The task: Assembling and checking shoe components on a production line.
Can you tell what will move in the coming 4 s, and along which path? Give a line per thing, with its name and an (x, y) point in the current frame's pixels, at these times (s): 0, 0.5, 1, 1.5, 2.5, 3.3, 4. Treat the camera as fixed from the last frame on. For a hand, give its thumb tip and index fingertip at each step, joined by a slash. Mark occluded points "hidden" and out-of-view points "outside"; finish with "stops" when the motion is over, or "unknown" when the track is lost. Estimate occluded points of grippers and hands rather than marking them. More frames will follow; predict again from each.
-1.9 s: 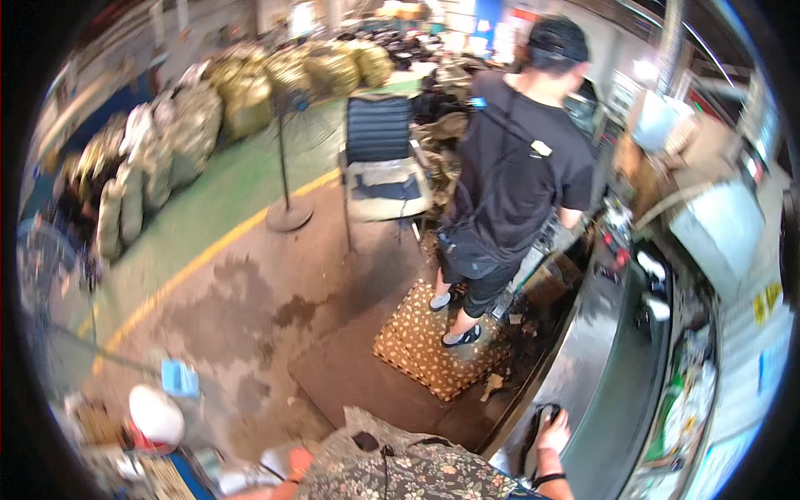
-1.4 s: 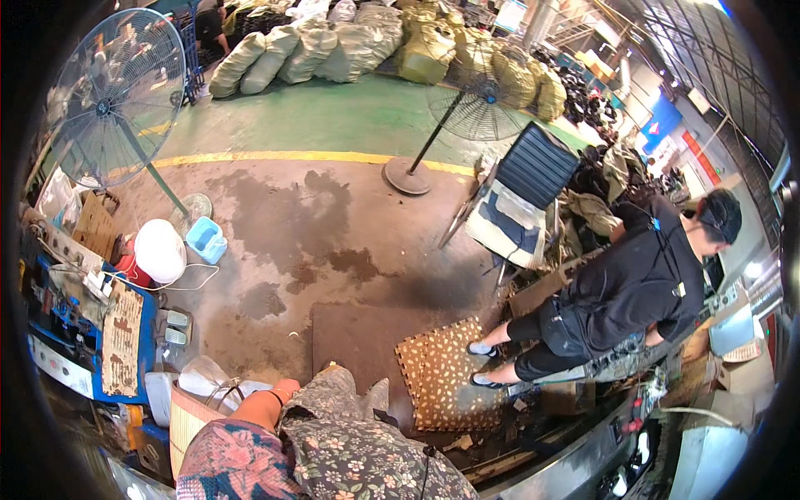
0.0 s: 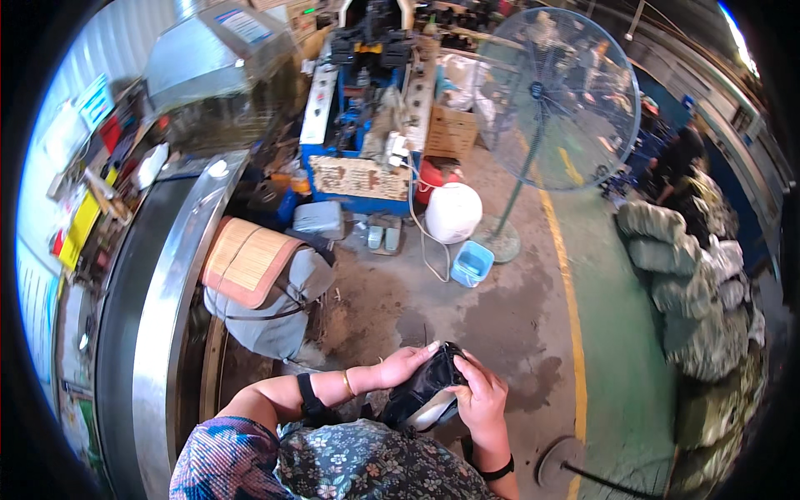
black leather shoe with white insole: (425, 392) (409, 271) (368, 184) (319, 142) (258, 181) (241, 195) (237, 188)
left hand: (432, 345)/(439, 371) (416, 223)/(433, 246) (268, 267)/(253, 274) (239, 330)/(241, 346) (209, 250)/(197, 242) (208, 240)/(201, 234) (201, 248)/(194, 239)
right hand: (441, 385)/(458, 358) (415, 250)/(422, 228) (383, 164)/(384, 154) (333, 136)/(324, 128) (255, 170)/(254, 168) (237, 183)/(237, 179) (236, 179)/(238, 173)

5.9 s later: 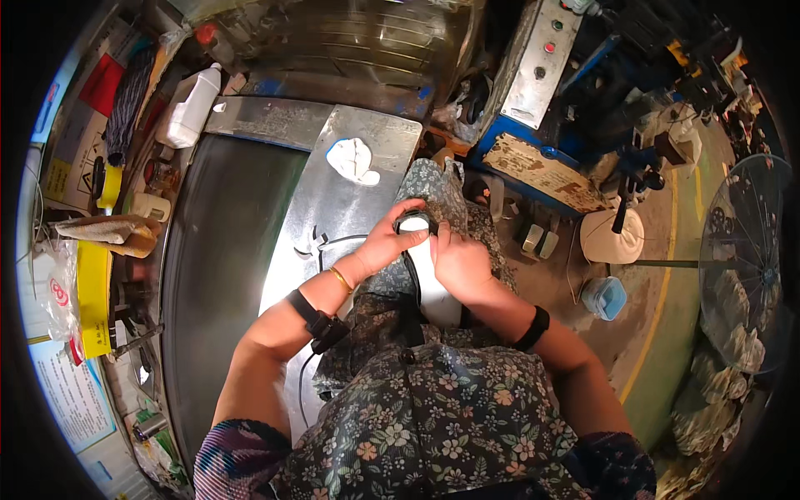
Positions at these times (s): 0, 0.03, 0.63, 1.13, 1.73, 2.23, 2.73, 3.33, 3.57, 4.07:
black leather shoe with white insole: (430, 275) (431, 277) (420, 265) (428, 269) (403, 262) (414, 256) (454, 221) (682, 115) (671, 97) (676, 92)
left hand: (429, 237)/(428, 207) (428, 237)/(427, 208) (413, 213)/(398, 226) (400, 235)/(401, 213) (371, 182)/(404, 183) (404, 182)/(421, 186) (401, 199)/(401, 186) (435, 267)/(439, 243) stops
right hand: (436, 246)/(447, 231) (436, 247)/(447, 227) (429, 235)/(449, 209) (445, 230)/(441, 209) (456, 228)/(445, 238) (423, 169)/(423, 168) (488, 266)/(483, 217) (681, 128)/(695, 111) (663, 121)/(677, 100) (660, 107)/(677, 94)

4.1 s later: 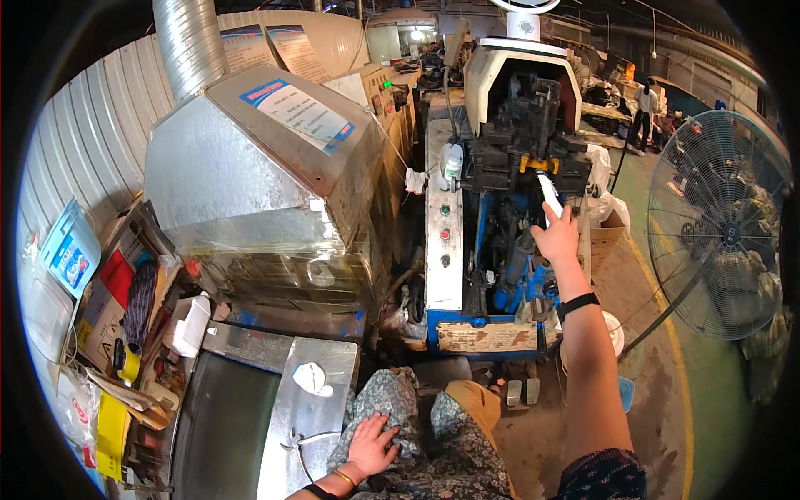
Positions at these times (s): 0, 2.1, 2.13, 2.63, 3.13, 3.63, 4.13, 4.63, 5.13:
black leather shoe with white insole: (548, 200) hidden hidden hidden (560, 223) stops
black leather shoe with white insole: hidden (211, 459) (211, 449) (332, 462) (364, 445) (366, 449) (352, 452) (372, 445) (360, 442)
left hand: (397, 446)/(396, 429) (240, 482)/(239, 465) (244, 484)/(244, 462) (338, 399)/(369, 401) (362, 410)/(356, 395) (367, 410)/(362, 398) (345, 427)/(340, 426) (351, 386)/(356, 411) (361, 459)/(361, 442)
right hand: (535, 230)/(545, 203) (427, 388)/(425, 382) (404, 393)/(400, 384) (349, 442)/(346, 413) (398, 421)/(393, 429) (374, 430)/(385, 428) (363, 447)/(374, 420) (372, 384)/(381, 388) (361, 371)/(358, 376)

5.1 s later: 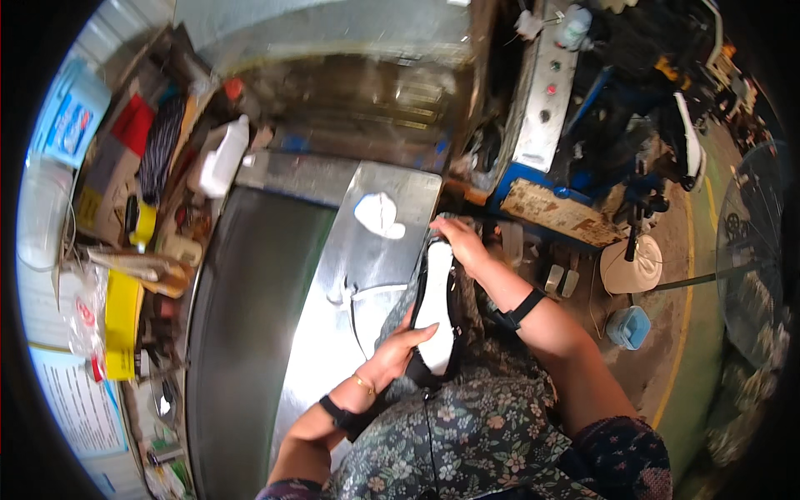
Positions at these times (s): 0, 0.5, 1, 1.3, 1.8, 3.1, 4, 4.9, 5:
black leather shoe with white insole: (684, 141) (685, 136) (496, 232) (457, 336) (434, 156) (375, 126) stops
black leather shoe with white insole: (435, 309) (346, 303) (338, 316) (338, 316) (340, 305) (341, 416) (456, 357) stops
metal lasting pliers: (355, 300) (355, 300) (355, 300) (355, 300) (355, 300) (344, 306) (499, 198) (481, 352) (476, 355)
left hand: (431, 331)/(425, 306) (360, 353)/(336, 320) (396, 263)/(399, 239) (461, 335)/(444, 303) (368, 313)/(324, 292) (343, 427)/(336, 399) (470, 350)/(465, 323) (453, 363)/(438, 340) (457, 373)/(437, 338)
right hand: (443, 219)/(434, 225) (669, 155)/(688, 137) (502, 300)/(543, 233) (495, 322)/(474, 297) (457, 173)/(467, 161) (373, 314)/(370, 286) (506, 244)/(500, 225) (517, 366)/(505, 366) (514, 368)/(504, 368)

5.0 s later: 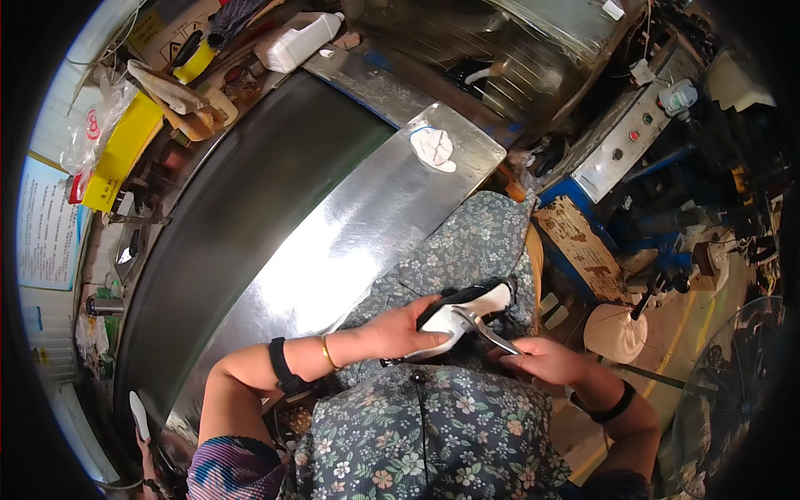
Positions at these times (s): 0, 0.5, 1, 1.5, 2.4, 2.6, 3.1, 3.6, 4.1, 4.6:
black leather shoe with white insole: (452, 320) (465, 319) (449, 321) (458, 323) (377, 253) (420, 212) (727, 239) (724, 214) (727, 219) (734, 199)
metal lasting pliers: (481, 327) (485, 316) (470, 332) (483, 328) (431, 179) stops
left hand: (447, 339)/(439, 296) (461, 326)/(454, 294) (451, 317)/(455, 311) (459, 339)/(453, 297) (373, 315)/(344, 235) (418, 319)/(381, 229) (423, 315)/(439, 301) (432, 304)/(435, 301) stops
right hand: (502, 360)/(490, 357) (514, 335)/(516, 344) (479, 353)/(486, 347) (478, 359)/(488, 352) (438, 214)/(443, 193) (439, 261)/(460, 211) (704, 254)/(731, 235) (703, 229)/(722, 212) (705, 224)/(724, 212) (715, 201)/(731, 191)

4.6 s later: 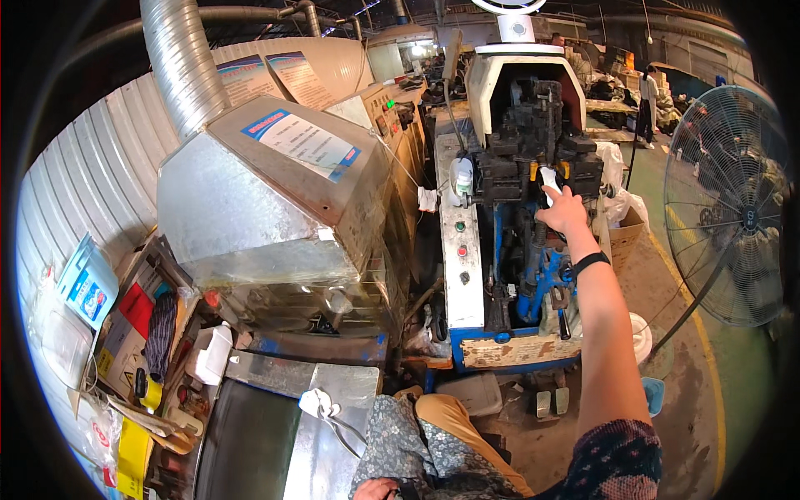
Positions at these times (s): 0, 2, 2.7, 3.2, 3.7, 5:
black leather shoe with white insole: (550, 190) (548, 182) (548, 182) (554, 212) (358, 461) (287, 352)
left hand: (395, 494)/(397, 488) (396, 498)/(398, 487) (397, 494)/(398, 486) (399, 491)/(404, 487) (331, 440)/(344, 430) unknown
right hand: (541, 216)/(546, 186) (536, 199)/(556, 175) (537, 204)/(556, 179) (556, 256)/(565, 219) (385, 475)/(379, 425) (374, 482)/(370, 477)

